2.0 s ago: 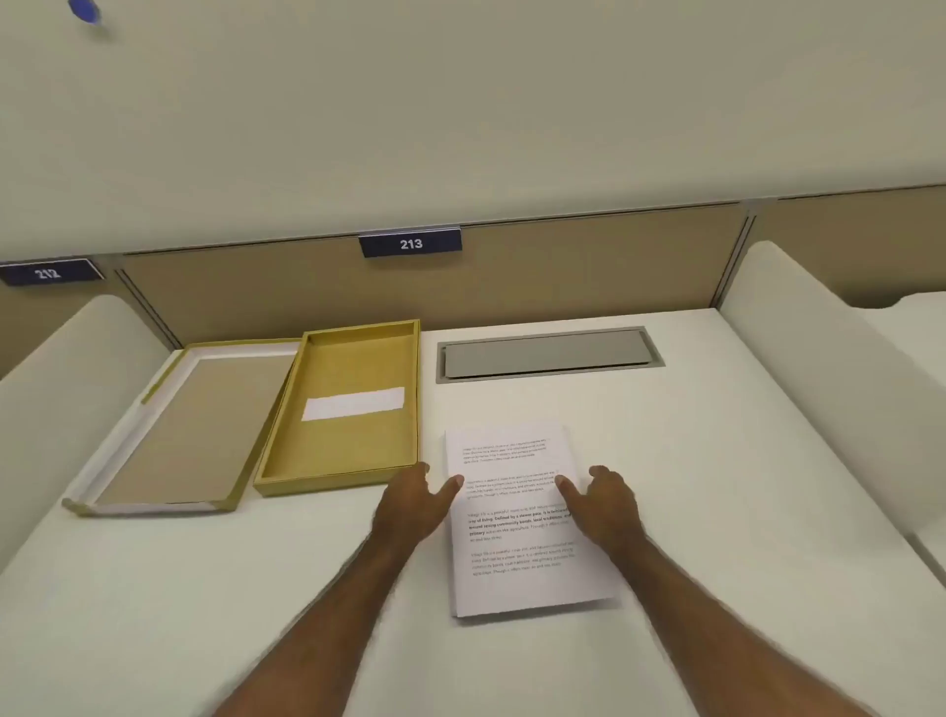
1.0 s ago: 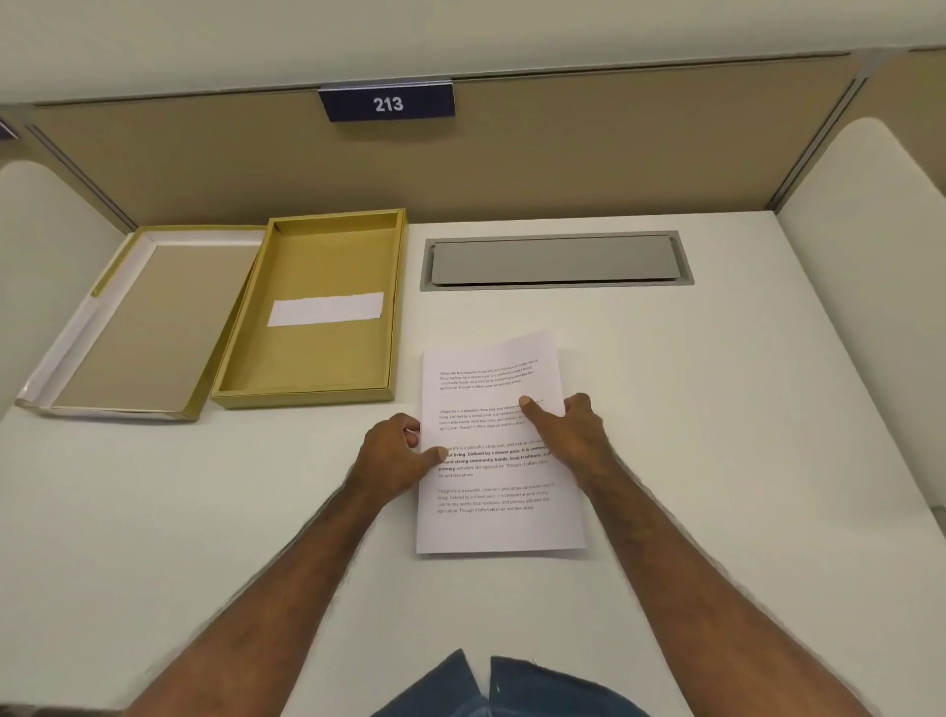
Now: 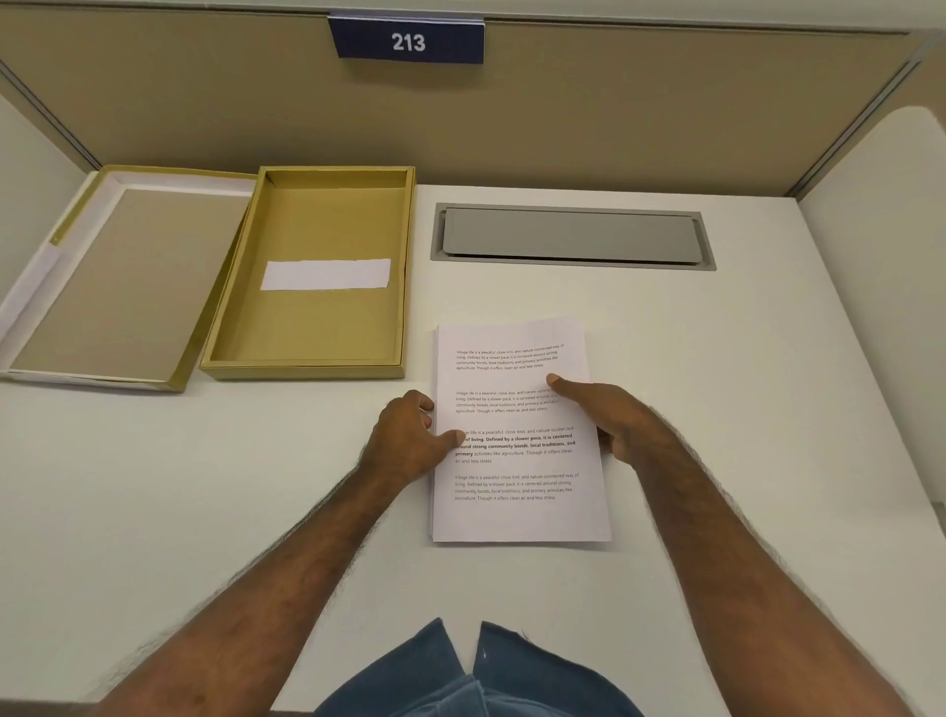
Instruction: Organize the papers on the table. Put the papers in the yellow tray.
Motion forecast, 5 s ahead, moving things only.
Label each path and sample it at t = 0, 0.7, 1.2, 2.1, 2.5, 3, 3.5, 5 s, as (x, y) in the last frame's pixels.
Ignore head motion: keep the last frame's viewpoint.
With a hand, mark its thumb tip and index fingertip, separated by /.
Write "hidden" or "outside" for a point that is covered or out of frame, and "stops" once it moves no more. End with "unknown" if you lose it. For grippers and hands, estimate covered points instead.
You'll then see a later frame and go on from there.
stack of printed white papers: (517, 429) (518, 428) (524, 406) (557, 359) (554, 354) (554, 369) (525, 368) (238, 264)
left hand: (462, 433)/(427, 408) (463, 433)/(429, 410) (482, 378)/(458, 376) (500, 365)/(471, 311) (493, 387)/(469, 335) (479, 423)/(467, 379) (450, 450)/(446, 412) (241, 304)/(230, 320)
right hand: (549, 380)/(553, 397) (549, 403)/(543, 403) (566, 407)/(566, 377) (605, 391)/(607, 356) (591, 409)/(599, 370) (600, 435)/(594, 404) (578, 447)/(570, 418) (345, 300)/(380, 297)

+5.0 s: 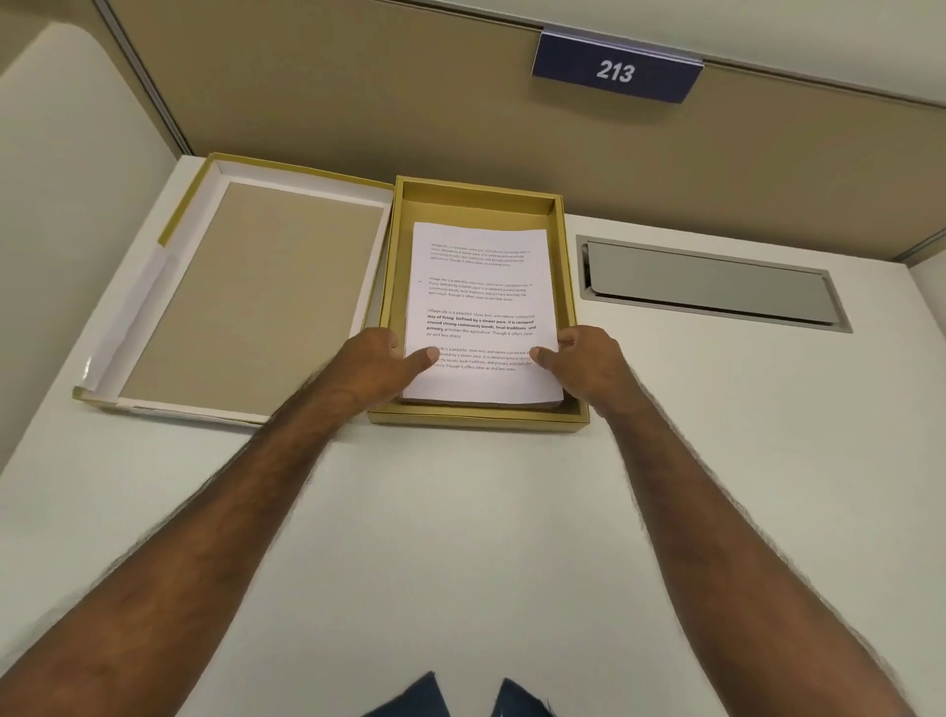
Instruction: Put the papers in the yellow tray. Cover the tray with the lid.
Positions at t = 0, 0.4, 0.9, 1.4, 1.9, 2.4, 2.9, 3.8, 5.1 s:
stack of printed white papers: (480, 313) (471, 322) (482, 322) (487, 320) (489, 321) (423, 357) (423, 357) (423, 357) hidden
yellow box lid with white panel: (251, 291) (251, 291) (251, 291) (251, 291) (251, 291) (251, 291) (236, 295) (432, 239) (481, 297)
left hand: (433, 347)/(396, 357) (423, 396)/(412, 330) (413, 404)/(434, 343) (418, 399)/(432, 348) (425, 397)/(432, 340) (220, 425)/(230, 428) (227, 405)/(246, 412) (369, 376)/(363, 319) (363, 376)/(364, 369)
right hand: (531, 346)/(553, 341) (519, 404)/(534, 341) (530, 408)/(514, 346) (525, 402)/(514, 347) (515, 407)/(513, 346) (275, 455)/(279, 398) (277, 431)/(259, 432) (499, 250)/(497, 251) (580, 364)/(581, 382)

